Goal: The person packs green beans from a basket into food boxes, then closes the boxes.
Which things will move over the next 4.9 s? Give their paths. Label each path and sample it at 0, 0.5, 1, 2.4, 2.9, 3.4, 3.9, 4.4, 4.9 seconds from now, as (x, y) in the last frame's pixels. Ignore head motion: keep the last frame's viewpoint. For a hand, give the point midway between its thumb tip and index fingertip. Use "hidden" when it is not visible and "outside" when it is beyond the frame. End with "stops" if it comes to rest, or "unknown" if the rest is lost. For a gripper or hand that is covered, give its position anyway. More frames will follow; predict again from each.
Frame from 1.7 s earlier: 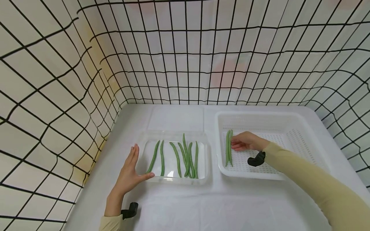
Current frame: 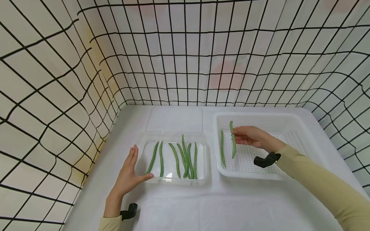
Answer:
green bean: (234, 139) (214, 142) (185, 160) stops
green bean: (222, 148) (222, 148) (222, 148) (222, 148) (222, 145) (222, 134) (197, 148) (190, 161) (190, 161)
right hand: (233, 132) (213, 133) (199, 140) (224, 143) (224, 141) (222, 129) (199, 141) (198, 141) (207, 102)

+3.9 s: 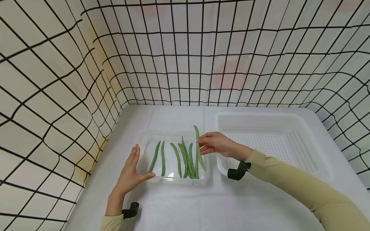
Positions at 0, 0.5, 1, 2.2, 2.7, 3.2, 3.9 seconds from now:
green bean: (198, 148) (192, 161) stops
translucent plastic box lid: (177, 119) (177, 119) (177, 119) (177, 119) (177, 119) (176, 121) (174, 112)
left hand: (150, 159) (149, 160) (141, 130) (157, 108) (157, 111) (159, 122) (158, 108)
right hand: (201, 142) (200, 141) (209, 102) (197, 104) (194, 109) (195, 121) (194, 107)

